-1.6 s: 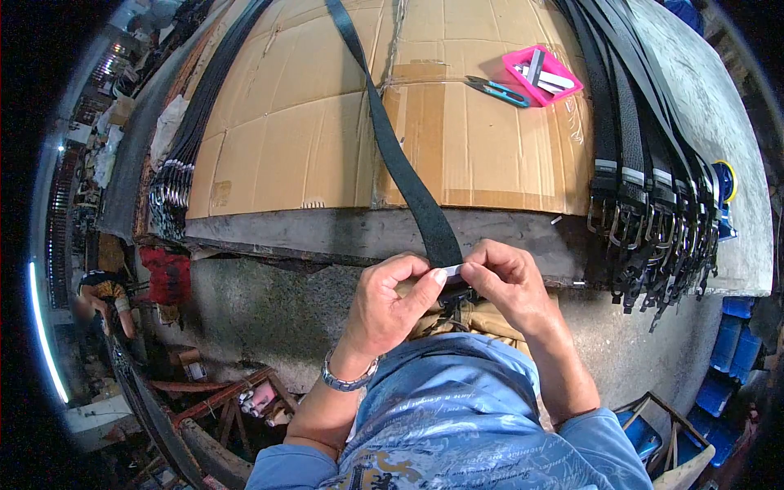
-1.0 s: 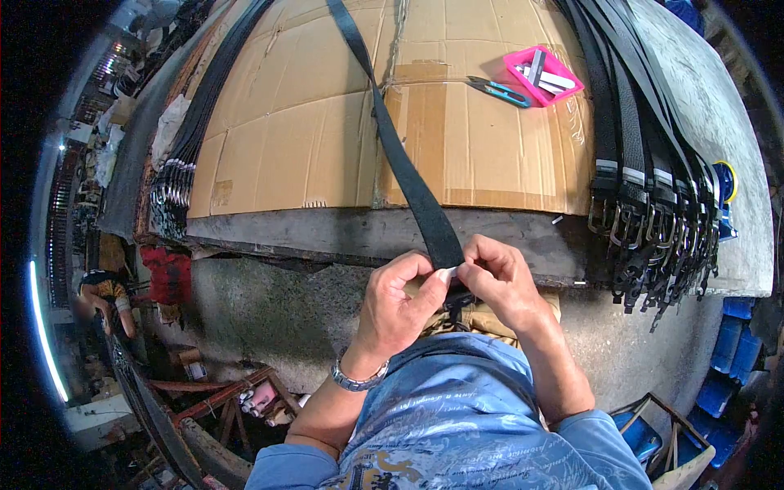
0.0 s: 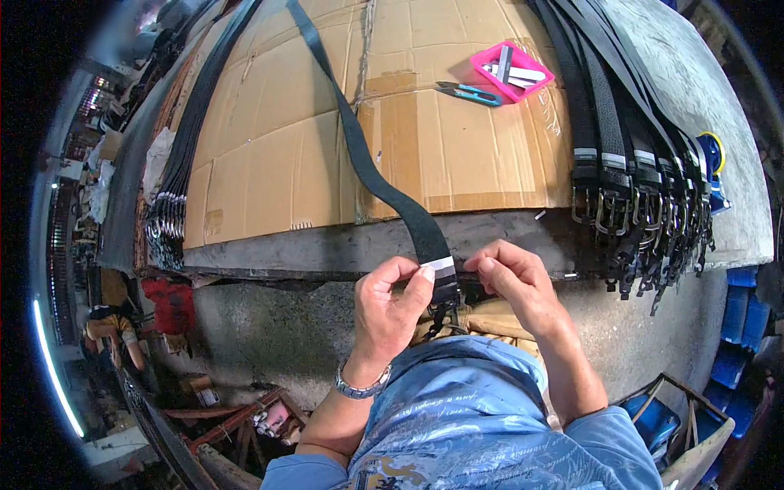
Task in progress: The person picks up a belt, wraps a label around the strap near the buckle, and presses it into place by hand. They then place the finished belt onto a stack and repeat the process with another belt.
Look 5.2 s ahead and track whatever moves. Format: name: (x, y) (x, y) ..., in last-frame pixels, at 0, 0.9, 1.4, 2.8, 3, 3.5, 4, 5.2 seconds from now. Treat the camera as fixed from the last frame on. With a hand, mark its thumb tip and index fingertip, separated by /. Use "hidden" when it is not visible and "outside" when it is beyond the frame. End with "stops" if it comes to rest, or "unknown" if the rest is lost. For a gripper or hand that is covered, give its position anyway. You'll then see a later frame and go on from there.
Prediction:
black belt with buckle: (364, 168) (392, 128) (398, 127) (414, 126) (425, 124) (397, 129) (393, 134) (358, 161)
white paper label: (439, 265) (454, 248) (456, 251) (467, 255) (477, 256) (454, 252) stops
piece of clear tape: hidden hidden (728, 201) (726, 209) (726, 208) (727, 208) (729, 222) (468, 254)
left hand: (427, 270)/(425, 284) (444, 246)/(429, 269) (446, 250)/(430, 274) (461, 254)/(443, 274) (475, 255)/(457, 273) (443, 253)/(426, 275) (438, 254)/(420, 277) (438, 257)/(431, 268)
right hand: (480, 264)/(470, 271) (732, 204)/(732, 199) (729, 192)/(726, 192) (730, 213)/(730, 208) (729, 213)/(730, 209) (728, 212)/(730, 208) (728, 221)/(734, 215) (483, 263)/(482, 245)

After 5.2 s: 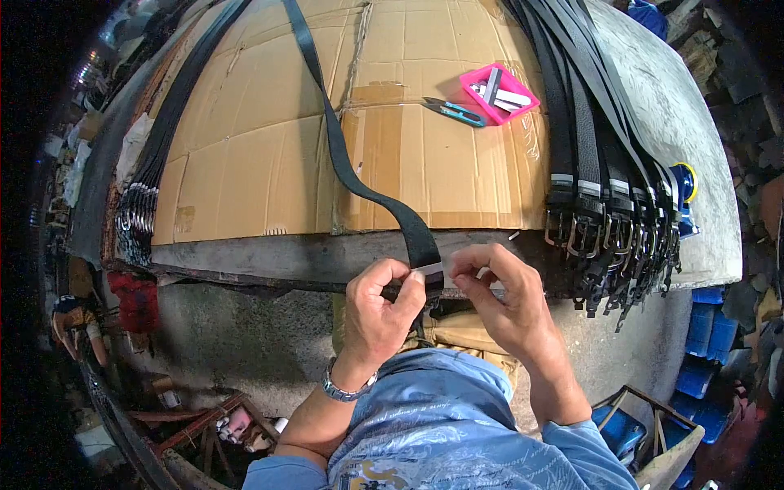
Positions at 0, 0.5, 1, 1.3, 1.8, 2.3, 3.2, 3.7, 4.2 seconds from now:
black belt with buckle: (344, 171) (346, 169) (350, 172) (355, 176) (359, 177) (364, 178) (369, 181) stops
left hand: (417, 273)/(409, 284) (420, 277)/(410, 285) (423, 279)/(413, 286) (425, 282)/(415, 287) (430, 285)/(420, 290) (434, 286)/(422, 287) (439, 285)/(428, 284) (429, 287)/(419, 290) (427, 286)/(419, 292)
right hand: (462, 281)/(462, 264) (473, 273)/(476, 269) (466, 276)/(474, 254) (456, 277)/(466, 248) (458, 276)/(466, 257) (460, 277)/(463, 259) (459, 276)/(459, 253) (477, 274)/(486, 248) (449, 280)/(452, 276)

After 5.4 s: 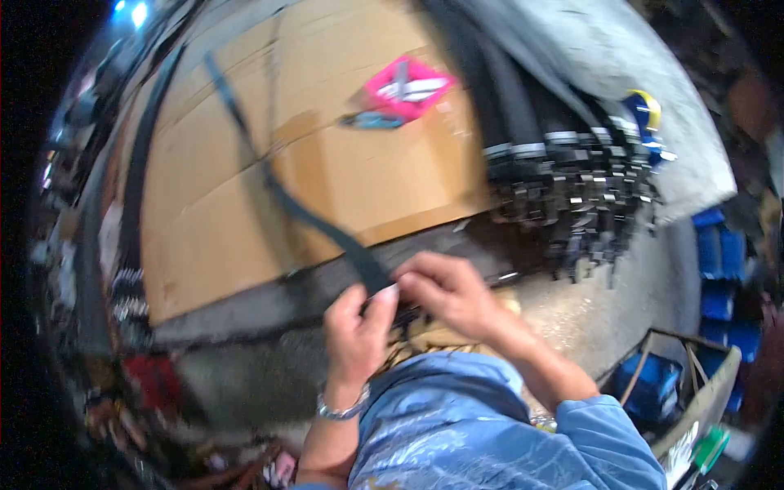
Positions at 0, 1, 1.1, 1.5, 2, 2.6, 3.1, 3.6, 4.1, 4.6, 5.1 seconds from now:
black belt with buckle: (289, 206) (286, 190) (288, 189) (294, 182) (296, 180) (295, 202) (295, 213) (300, 213) stops
piece of clear tape: hidden (661, 151) (664, 152) (669, 154) (668, 168) (681, 176) (446, 277) (400, 292) (403, 296) (430, 275) (405, 283)
left hand: (386, 291)/(379, 311) (358, 288)/(351, 282) (361, 288)/(354, 281) (372, 284)/(371, 302) (376, 282)/(373, 302) (374, 285)/(390, 291) (383, 307)/(376, 293) (394, 307)/(393, 307) (390, 302)/(390, 304) (393, 311)/(379, 280) (392, 312)/(381, 281)
right hand: (406, 280)/(402, 278) (662, 146)/(660, 145) (663, 147)/(661, 148) (670, 149)/(668, 148) (677, 164)/(673, 161) (682, 180)/(689, 166) (456, 286)/(456, 249) (417, 300)/(404, 267) (409, 305)/(416, 289) (429, 281)/(436, 278) (411, 291)/(419, 275)

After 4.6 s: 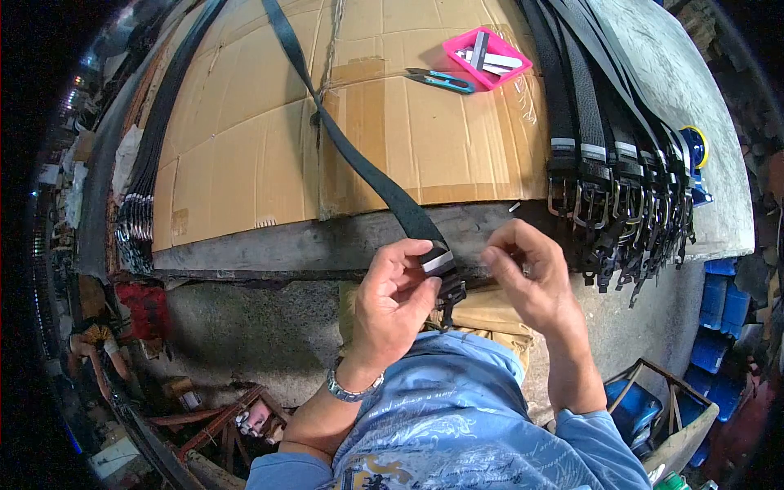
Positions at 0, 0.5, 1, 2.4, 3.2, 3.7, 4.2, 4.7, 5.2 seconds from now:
black belt with buckle: (356, 159) (358, 160) (360, 162) (368, 167) (366, 169) (364, 169) (366, 170) (372, 167) (356, 168)
piece of clear tape: (485, 251) (459, 253) (479, 242) (452, 263) hidden hidden hidden hidden hidden
left hand: (436, 281)/(429, 244) (435, 282)/(431, 245) (437, 285)/(426, 238) (438, 285)/(421, 233) (435, 272)/(417, 235) (428, 273)/(411, 238) stops
right hand: (484, 257)/(490, 255) (465, 264)/(475, 248) (476, 250)/(482, 254) (461, 273)/(465, 266) (497, 250)/(494, 231) (451, 268)/(449, 237) (450, 271)/(446, 239) (458, 258)/(449, 241) (451, 297)/(452, 268)

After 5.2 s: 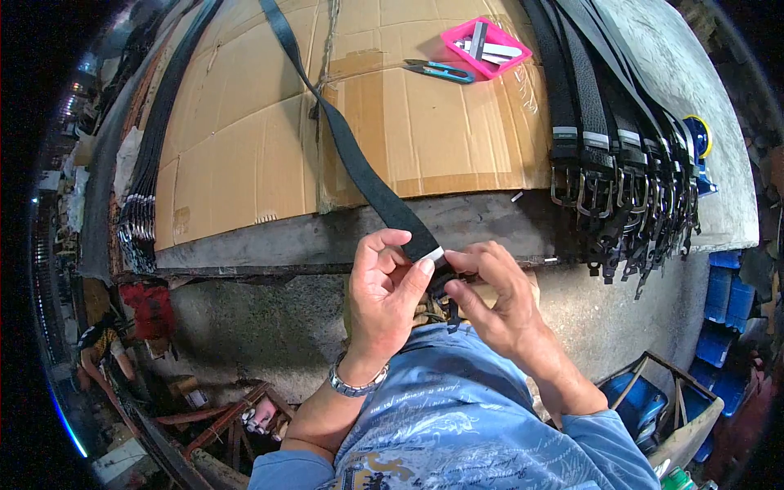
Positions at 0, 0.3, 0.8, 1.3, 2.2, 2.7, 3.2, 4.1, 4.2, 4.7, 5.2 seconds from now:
black belt with buckle: (354, 159) (360, 160) (340, 123) (292, 112) (276, 117) (312, 148) (345, 141) (362, 115) (358, 120) (358, 141) (365, 131)
white paper label: (432, 255) (434, 262) (424, 267) hidden hidden (422, 268) (451, 248) (464, 248) (466, 248) (472, 247) (468, 265)
left hand: (427, 263)/(408, 232) (423, 265)/(405, 236) (419, 273)/(408, 249) (400, 267)/(401, 251) (420, 303)/(442, 326) (402, 233)/(450, 249) (424, 242)/(480, 268) (471, 257)/(484, 275) (465, 260)/(485, 277) (476, 262)/(469, 241) (462, 286)/(457, 259)
right hand: (453, 289)/(454, 259) (450, 291)/(451, 263) (436, 273)/(448, 277) (393, 223)/(405, 240) (370, 223)/(403, 238) (401, 156)/(413, 185) (435, 129)/(436, 160) (459, 160)/(461, 184) (460, 160)/(458, 181) (512, 150)/(482, 162) (464, 181)/(457, 147)

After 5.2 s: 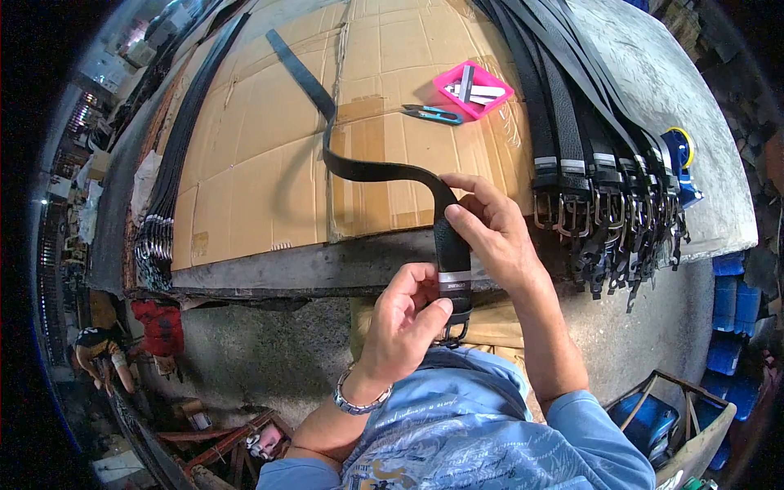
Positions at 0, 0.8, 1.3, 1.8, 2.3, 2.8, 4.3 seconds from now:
black belt with buckle: (368, 171) (383, 148) (373, 148) (372, 165) (376, 167) (374, 169) (322, 206)
white paper label: (454, 281) (435, 272) (423, 267) (448, 279) (442, 268) (443, 275) (432, 312)
left hand: (449, 298)/(445, 277) (446, 277)/(470, 301) (392, 259)/(443, 267) (429, 273)/(466, 289) (438, 294)/(420, 253) (438, 293)/(423, 263) (401, 289)/(453, 288)
right hand: (450, 211)/(445, 182) (433, 214)/(439, 181) (437, 189)/(452, 162) (447, 218)/(449, 239) (454, 204)/(454, 230) (452, 211)/(452, 236) (443, 261)/(454, 270)

